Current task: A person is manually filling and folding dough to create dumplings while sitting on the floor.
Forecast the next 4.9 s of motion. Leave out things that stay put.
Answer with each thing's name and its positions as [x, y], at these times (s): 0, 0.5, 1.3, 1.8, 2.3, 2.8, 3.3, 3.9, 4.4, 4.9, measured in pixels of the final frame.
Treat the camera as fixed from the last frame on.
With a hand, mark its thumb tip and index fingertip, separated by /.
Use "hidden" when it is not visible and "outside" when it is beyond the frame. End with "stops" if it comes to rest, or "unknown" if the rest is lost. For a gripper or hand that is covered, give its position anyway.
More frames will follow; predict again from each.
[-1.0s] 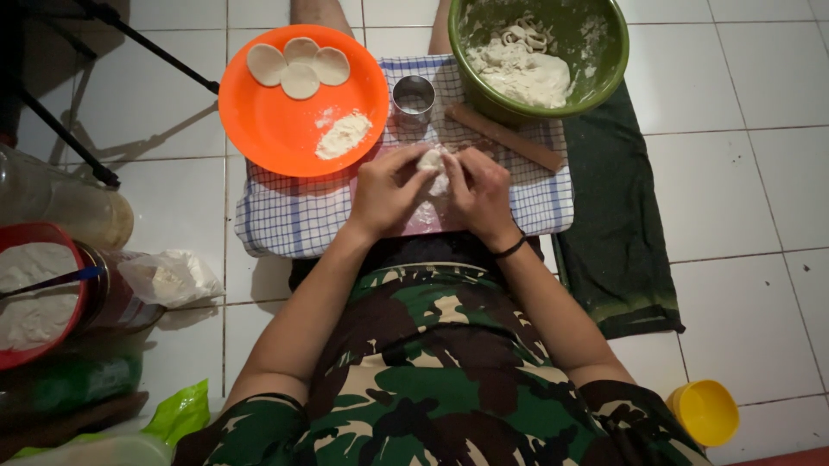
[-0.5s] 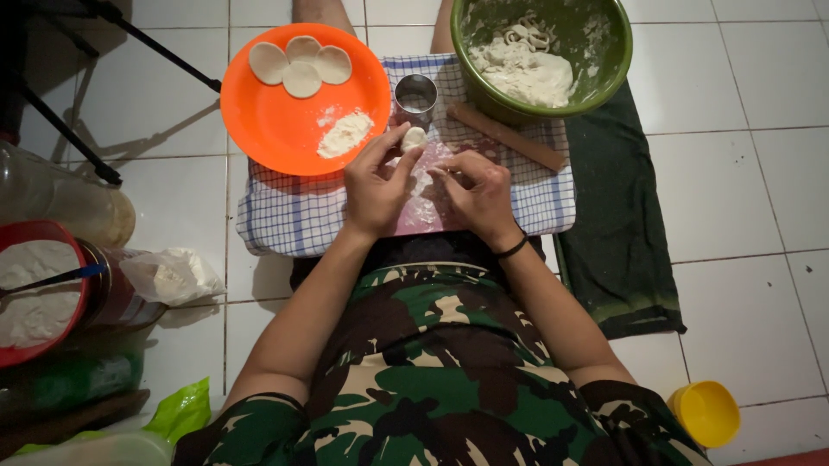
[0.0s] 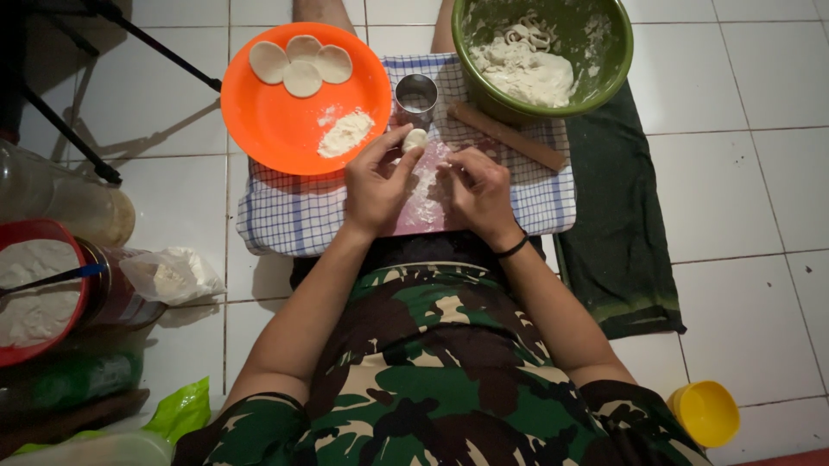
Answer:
small white dough piece: [414, 140] [415, 140] [415, 141] [415, 142] [416, 140] [423, 155] [421, 159] [424, 146] [434, 158] [436, 152]
left hand: [421, 152]/[410, 124] [422, 151]/[412, 125] [421, 149]/[412, 125] [421, 150]/[413, 126] [421, 148]/[413, 125] [419, 144]/[416, 128] [424, 146]/[424, 136] [428, 153]/[421, 137] [438, 166]/[433, 154] [435, 156]/[432, 151]
right hand: [443, 163]/[438, 167] [433, 172]/[436, 172] [436, 169]/[438, 170] [435, 179]/[434, 179] [441, 167]/[427, 162] [433, 172]/[434, 173] [437, 168]/[434, 171] [427, 170]/[425, 151] [435, 168]/[437, 155] [433, 163]/[436, 143]

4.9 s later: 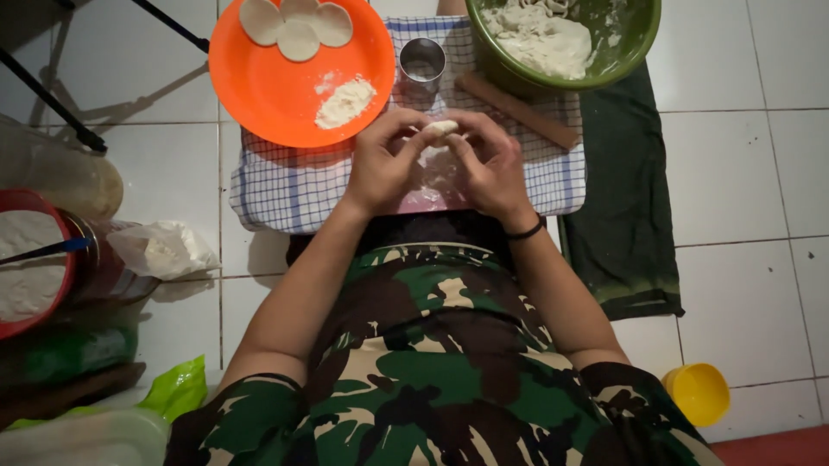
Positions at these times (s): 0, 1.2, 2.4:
small white dough piece: [442, 128] [443, 164] [434, 138]
left hand: [440, 133]/[438, 127] [431, 119]/[428, 128] [422, 118]/[423, 126]
right hand: [438, 140]/[442, 119] [454, 176]/[449, 169] [457, 150]/[450, 148]

